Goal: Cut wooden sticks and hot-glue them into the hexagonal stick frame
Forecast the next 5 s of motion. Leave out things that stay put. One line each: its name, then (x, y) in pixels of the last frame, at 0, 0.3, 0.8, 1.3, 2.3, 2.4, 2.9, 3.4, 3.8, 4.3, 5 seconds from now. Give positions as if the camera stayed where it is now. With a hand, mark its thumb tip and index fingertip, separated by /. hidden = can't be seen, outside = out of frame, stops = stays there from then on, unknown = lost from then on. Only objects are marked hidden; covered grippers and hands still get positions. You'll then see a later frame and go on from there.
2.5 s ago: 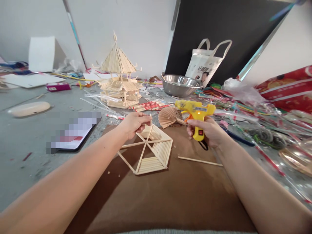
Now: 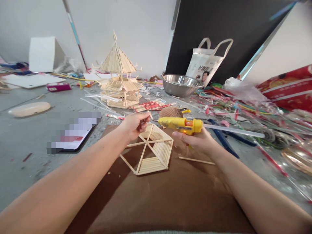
yellow hot glue gun: (182, 125) (184, 124) (188, 121) (187, 121) (190, 121) stops
short wooden stick: (149, 116) (150, 116) (154, 120) (155, 121) (151, 131) (151, 131) (151, 131) (151, 131) (153, 125) (153, 125) (152, 128)
left hand: (151, 114)/(148, 118) (151, 115)/(148, 119) (157, 120)/(154, 122) stops
right hand: (173, 134)/(171, 128) (175, 133)/(173, 128) (177, 127)/(178, 127) (177, 128)/(182, 131) (183, 125)/(186, 132) stops

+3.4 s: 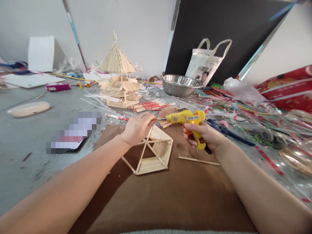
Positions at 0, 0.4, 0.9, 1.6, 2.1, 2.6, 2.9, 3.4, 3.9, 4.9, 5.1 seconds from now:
short wooden stick: (151, 131) (152, 125) (153, 125) (152, 128) (152, 128) (152, 125) (150, 141) (149, 155) stops
left hand: (155, 121)/(155, 122) (155, 120)/(155, 121) (155, 121)/(154, 122) (156, 121)/(155, 124) (156, 121)/(155, 123) (156, 121)/(154, 124) (153, 138)/(152, 140) (152, 153)/(151, 155) (150, 155)/(150, 157) stops
right hand: (184, 125)/(186, 132) (183, 125)/(186, 131) (183, 124)/(186, 130) (183, 125)/(185, 131) (182, 125)/(187, 131) (183, 122)/(186, 127) (188, 121)/(188, 121) (184, 121)/(186, 127) (185, 121)/(189, 130) stops

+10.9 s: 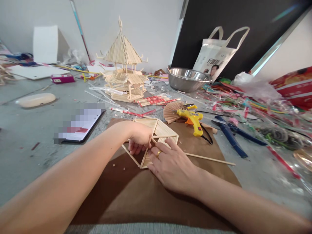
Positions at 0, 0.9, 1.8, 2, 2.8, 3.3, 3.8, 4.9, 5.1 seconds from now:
short wooden stick: (151, 147) (151, 147) (153, 151) (154, 151) (151, 150) (152, 150) (152, 151) (155, 148) (158, 143)
left hand: (150, 148)/(144, 155) (150, 148)/(145, 156) (154, 152)/(148, 153) (157, 153)/(149, 152) (149, 148)/(149, 152) (148, 147)/(149, 152) (154, 152)/(151, 153) (153, 151)/(152, 151) (152, 145)/(151, 145)
right hand: (152, 164)/(152, 164) (145, 168)/(150, 160) (166, 148)/(161, 150) (165, 148)/(162, 150) (156, 151)/(156, 153) (159, 150)/(156, 153) (159, 150)/(156, 152) (161, 144)/(157, 148) (167, 131)/(164, 135)

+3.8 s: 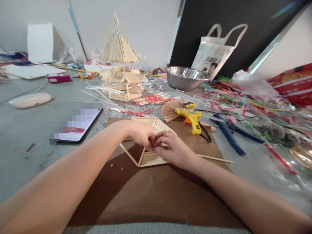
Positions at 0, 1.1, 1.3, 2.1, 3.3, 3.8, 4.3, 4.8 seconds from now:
hexagonal wooden stick frame: (150, 144) (151, 144) (149, 143) (149, 126) (155, 127) (153, 131) stops
short wooden stick: (150, 150) (153, 147) (156, 142) (134, 70) (141, 98) (143, 101) stops
left hand: (152, 151)/(149, 152) (151, 150)/(150, 151) (150, 144)/(149, 144) (137, 70)/(133, 76) (145, 102)/(142, 106) (146, 104)/(144, 107) stops
right hand: (157, 149)/(154, 151) (159, 143)/(155, 148) (165, 130)/(162, 134) (164, 144)/(163, 144) (178, 118)/(173, 116) (175, 121)/(169, 119) (173, 123)/(168, 121) (171, 125)/(168, 122)

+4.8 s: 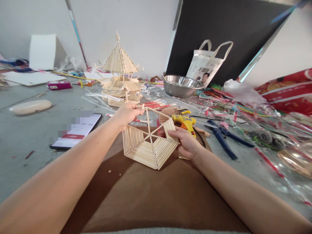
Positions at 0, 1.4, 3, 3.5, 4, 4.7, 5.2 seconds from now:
hexagonal wooden stick frame: (150, 137) (142, 151) stops
short wooden stick: (143, 107) (159, 118) (156, 114) (158, 113) (166, 119) (159, 116) (159, 117)
blue ratchet cutter: (221, 133) (221, 133) (233, 100) (197, 108) (198, 115) (175, 126) (174, 126)
left hand: (146, 110)/(143, 114) (160, 123)/(157, 124) (159, 115)/(156, 118) (160, 113)/(160, 118) (169, 121)/(168, 127) (160, 121)/(162, 124) (159, 122)/(161, 125)
right hand: (167, 132)/(165, 129) (171, 133)/(167, 132) (228, 109)/(235, 107) (185, 122)/(188, 122) (185, 129)/(180, 126) (176, 135)/(176, 121) (177, 136)/(176, 124)

